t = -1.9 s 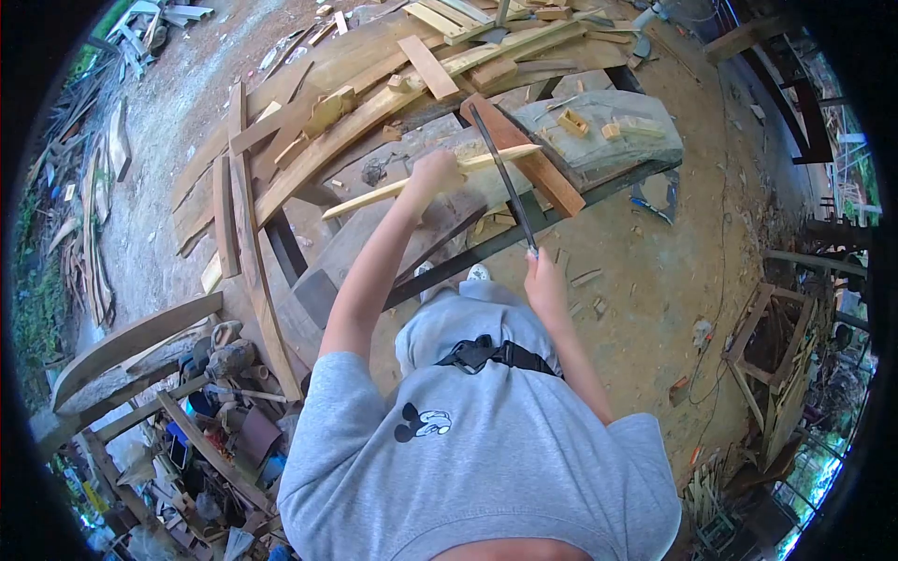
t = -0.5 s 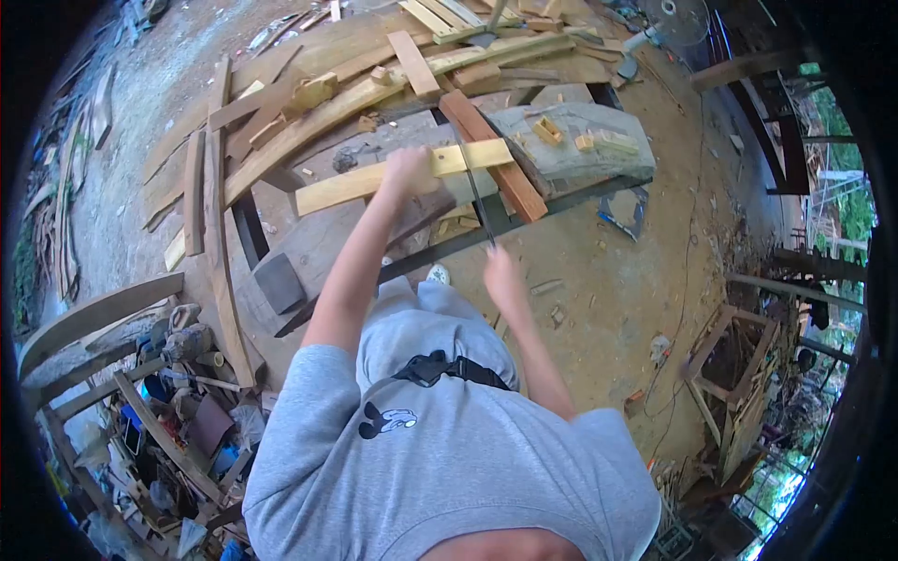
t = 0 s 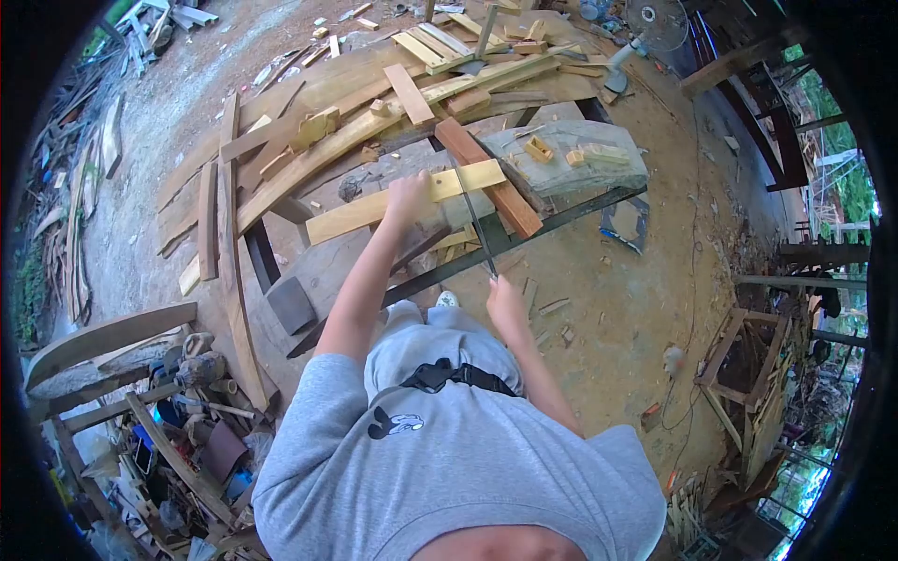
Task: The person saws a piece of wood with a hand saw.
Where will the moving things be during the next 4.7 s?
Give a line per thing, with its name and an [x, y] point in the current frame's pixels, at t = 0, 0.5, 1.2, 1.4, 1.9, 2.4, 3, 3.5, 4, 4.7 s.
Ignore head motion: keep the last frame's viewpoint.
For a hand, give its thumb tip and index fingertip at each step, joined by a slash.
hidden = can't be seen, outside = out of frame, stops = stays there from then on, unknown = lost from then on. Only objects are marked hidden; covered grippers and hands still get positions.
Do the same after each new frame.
long dark saw blade: [471, 213] [462, 184] [472, 210] [456, 172] [464, 191] [471, 210] [455, 168] [473, 204] [487, 201] [483, 191]
left hand: [434, 201]/[423, 184] [444, 201]/[432, 179] [438, 200]/[428, 180] [439, 199]/[428, 182] [442, 201]/[431, 184] [441, 202]/[430, 188] [443, 202]/[431, 188] [440, 196]/[429, 169] [434, 201]/[416, 166] [434, 196]/[415, 167]
right hand: [493, 280]/[494, 285] [483, 236]/[484, 240] [493, 272]/[494, 274] [474, 227]/[476, 231] [484, 253]/[483, 255] [489, 261]/[489, 263] [478, 231]/[479, 234] [503, 272]/[505, 279] [533, 253]/[537, 257] [532, 239]/[535, 239]

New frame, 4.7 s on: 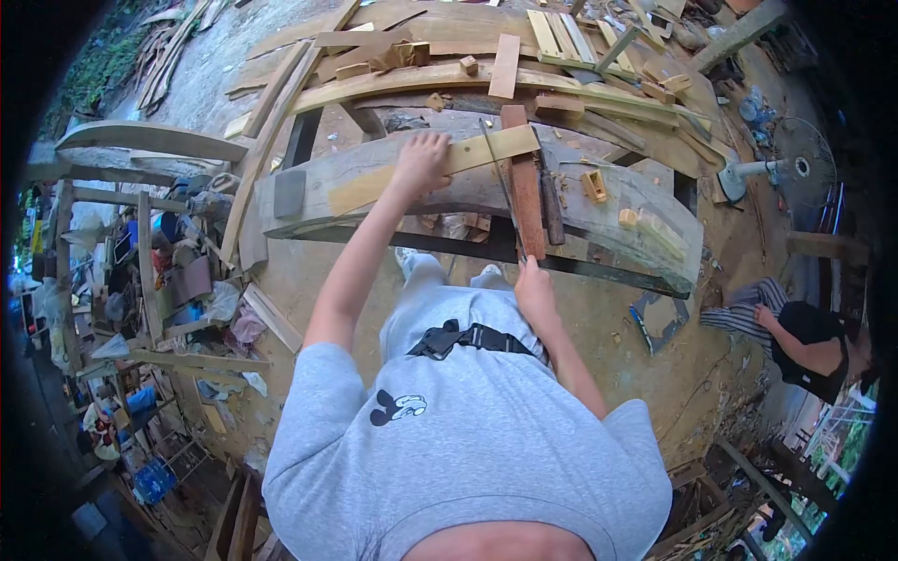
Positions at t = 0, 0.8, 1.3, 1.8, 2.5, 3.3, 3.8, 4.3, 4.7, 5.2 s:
long dark saw blade: [504, 189] [486, 145] [484, 137] [482, 136] [496, 181] [489, 151] [496, 165] [496, 155] stops
left hand: [453, 167]/[446, 130] [459, 165]/[455, 144] [459, 166]/[452, 147] [458, 163]/[451, 148] [459, 168]/[453, 152] [461, 174]/[458, 157] [464, 180]/[463, 160] [472, 175]/[469, 154] [464, 162]/[463, 158] [465, 164]/[463, 160]
right hand: [521, 265]/[527, 267] [501, 206]/[505, 210] [499, 198]/[504, 202] [498, 199]/[504, 204] [510, 253]/[515, 255] [498, 214]/[502, 217] [503, 225]/[508, 231] [506, 215]/[512, 221] [506, 219]/[510, 226] [500, 217]/[509, 230]

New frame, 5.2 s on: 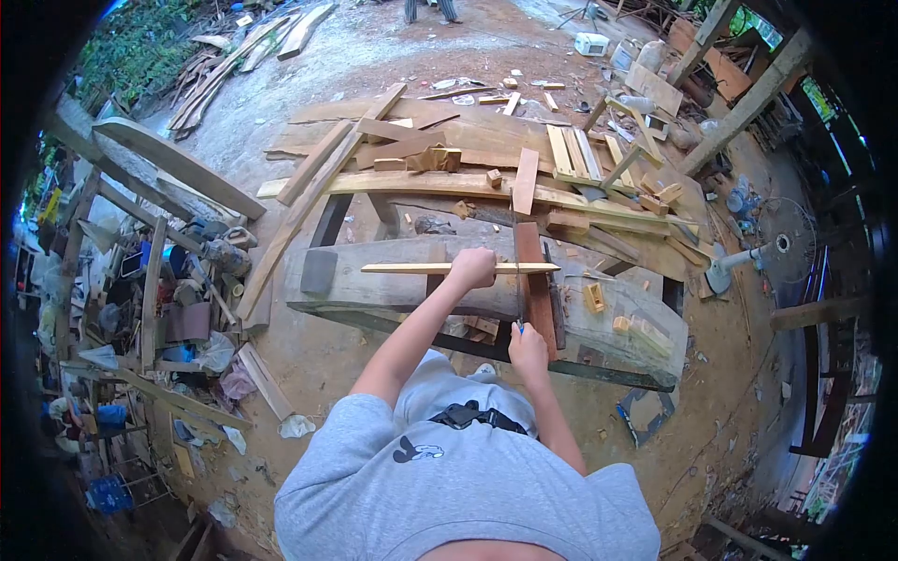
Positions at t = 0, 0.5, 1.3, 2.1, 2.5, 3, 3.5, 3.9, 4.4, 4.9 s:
long dark saw blade: [516, 269] [517, 263] [516, 261] [483, 237] [391, 275] [283, 402] [285, 383] [300, 247] [353, 240] [349, 255]
blue plastic wrapper: [521, 327] [518, 318] hidden [498, 349] [444, 378] [413, 380] [413, 359] [435, 326] [440, 319] [357, 322]
left hand: [487, 273]/[485, 269] [486, 272]/[483, 270] [487, 273]/[486, 268] [486, 246]/[503, 242] [404, 292]/[415, 280] [316, 392]/[323, 387] [313, 384]/[320, 387] [312, 255]/[319, 248] [353, 271]/[346, 266] [352, 320]/[344, 310]
right hand: [515, 324]/[521, 335] [514, 317]/[518, 326] [526, 310]/[529, 323] [495, 322]/[484, 337] [431, 377]/[431, 387] [412, 389]/[405, 379] [412, 366]/[402, 351] [433, 325]/[426, 328] [444, 292]/[433, 288] [355, 302]/[348, 302]

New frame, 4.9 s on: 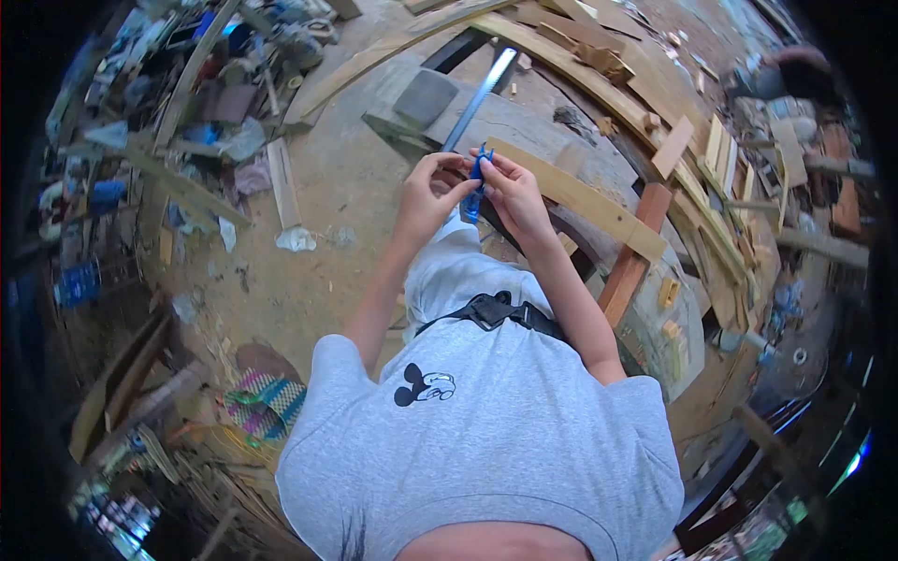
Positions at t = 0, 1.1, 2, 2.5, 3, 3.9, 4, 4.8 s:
long dark saw blade: [477, 101] [477, 101] [477, 101] [477, 101] [470, 109] [615, 97] [642, 127] [654, 260]
blue plastic wrapper: [474, 187] [393, 188] [381, 181] [387, 158] [380, 143] [465, 112] [488, 126] [597, 256]
left hand: [471, 182]/[464, 164] [375, 175]/[383, 171] [355, 182]/[351, 175] [365, 165]/[377, 158] [375, 158]/[382, 150] [454, 125]/[454, 121] [478, 136]/[478, 130] [583, 223]/[586, 241]
right hand: [486, 163]/[472, 156] [408, 169]/[407, 174] [424, 157]/[436, 147] [415, 144]/[437, 136] [456, 95]/[482, 93] [646, 86]/[647, 86] [683, 126]/[683, 124] [704, 261]/[700, 259]

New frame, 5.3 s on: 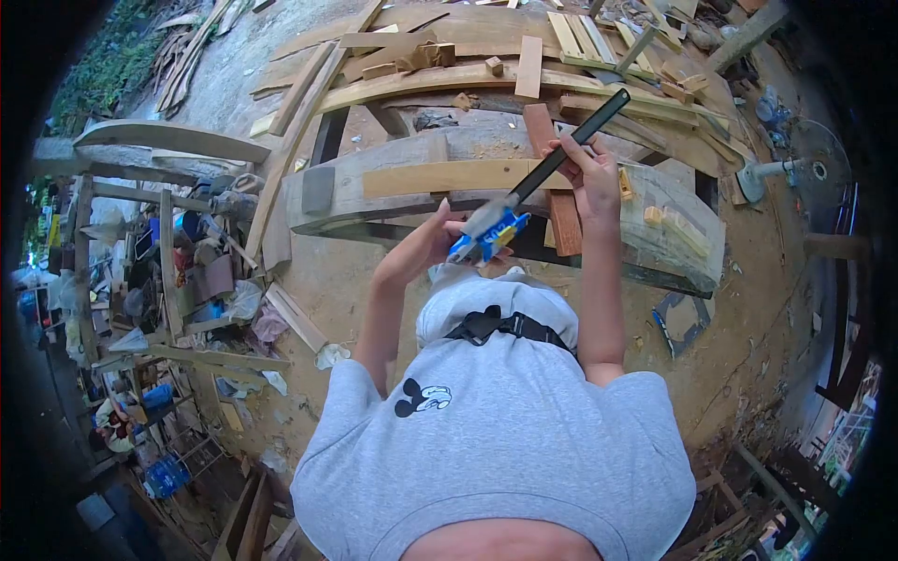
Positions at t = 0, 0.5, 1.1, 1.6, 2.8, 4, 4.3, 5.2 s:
long dark saw blade: [549, 165] [544, 139] [536, 124] [545, 130] [461, 101] [498, 96] [491, 93] [534, 98]
blue plastic wrapper: [488, 231] [482, 204] [477, 177] [483, 182] [466, 178] [481, 165] [482, 163] [491, 194]
left hand: [453, 211]/[486, 233] [474, 214]/[490, 209] [455, 190]/[462, 165] [473, 181]/[471, 171] [449, 186]/[461, 181] [475, 179]/[473, 153] [480, 176]/[476, 152] [493, 193]/[498, 187]
right hand: [565, 136]/[568, 137] [566, 127]/[560, 130] [472, 189]/[476, 170] [488, 185]/[493, 169] [486, 171]/[497, 160] [501, 174]/[500, 175] [498, 177]/[496, 179] [497, 175]/[496, 170]

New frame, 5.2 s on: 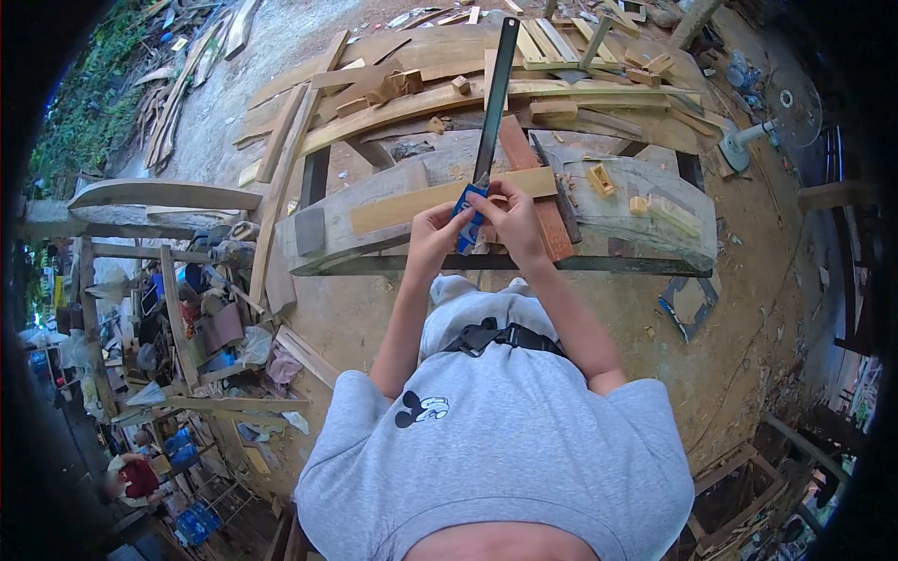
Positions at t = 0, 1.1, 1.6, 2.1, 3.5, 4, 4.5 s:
pale yellow wooden plank: [452, 196] [442, 190] [441, 186] [444, 180] [441, 165] [443, 191] [442, 185]
long dark saw blade: [494, 115] [510, 178] [503, 207] [503, 193] [501, 213] [501, 201] [500, 220]
blue plastic wrapper: [470, 215] [521, 242] [509, 277] [509, 254] [502, 276] [503, 261] [499, 286]
left hand: [470, 213]/[476, 206] [469, 201]/[467, 174] [471, 191]/[470, 172] [474, 187]/[472, 177] [476, 180]/[470, 174] [482, 202]/[479, 174] [475, 197]/[475, 168]
right hand: [472, 196]/[471, 190] [512, 237]/[515, 248] [502, 266]/[507, 274] [501, 252]/[505, 260] [495, 276]/[499, 288] [498, 260]/[501, 270] [493, 284]/[496, 292]

